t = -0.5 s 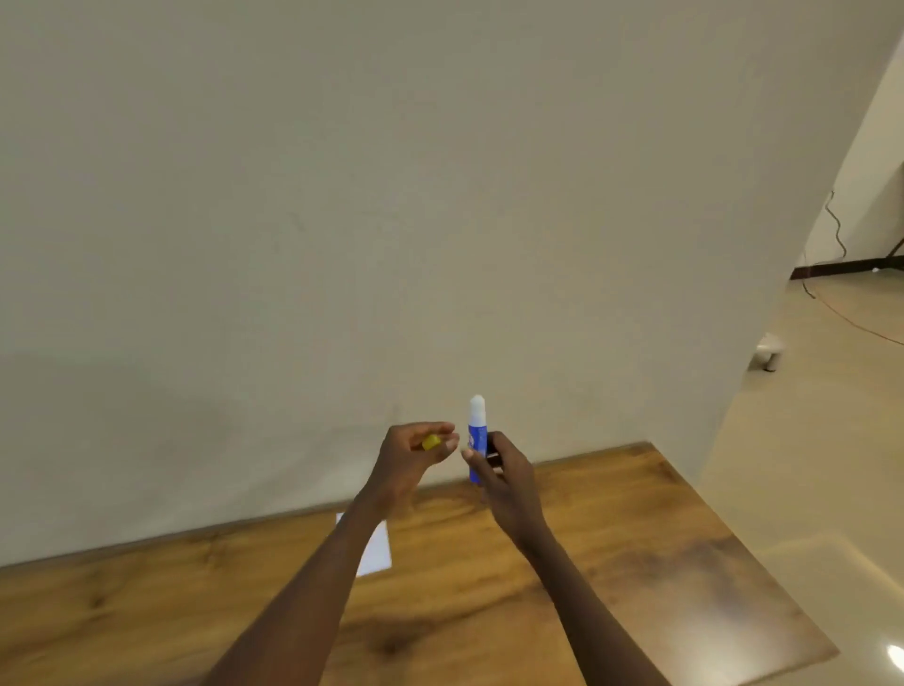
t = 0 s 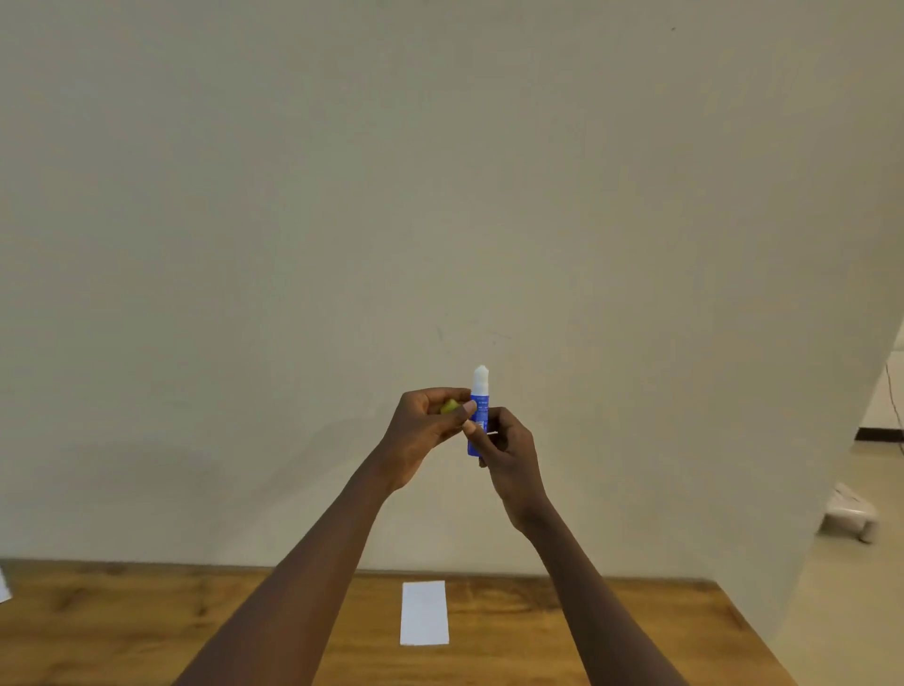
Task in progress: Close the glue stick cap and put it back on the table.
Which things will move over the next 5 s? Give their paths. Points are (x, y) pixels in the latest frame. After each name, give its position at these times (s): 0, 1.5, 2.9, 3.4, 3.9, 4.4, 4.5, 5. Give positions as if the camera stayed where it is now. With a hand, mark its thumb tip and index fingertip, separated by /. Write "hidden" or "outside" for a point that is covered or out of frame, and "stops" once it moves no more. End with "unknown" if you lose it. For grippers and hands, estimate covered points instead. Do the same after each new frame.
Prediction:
blue glue stick: (479, 414) (465, 374) (470, 383) (473, 387) (467, 388) (463, 392) (468, 399) (474, 390)
yellow glue stick cap: (449, 406) (434, 364) (438, 372) (441, 376) (434, 379) (433, 384) (434, 391) (439, 380)
left hand: (472, 403)/(475, 390) (458, 360)/(466, 345) (462, 368)/(469, 347) (466, 372)/(475, 355) (461, 376)/(469, 362) (458, 381)/(461, 369) (458, 384)/(457, 373) (465, 375)/(469, 362)
right hand: (464, 419)/(464, 421) (475, 401)/(457, 401) (496, 398)/(458, 412) (489, 408)/(466, 413) (476, 416)/(463, 412) (469, 424)/(469, 415) (466, 435)/(478, 420) (497, 410)/(461, 422)

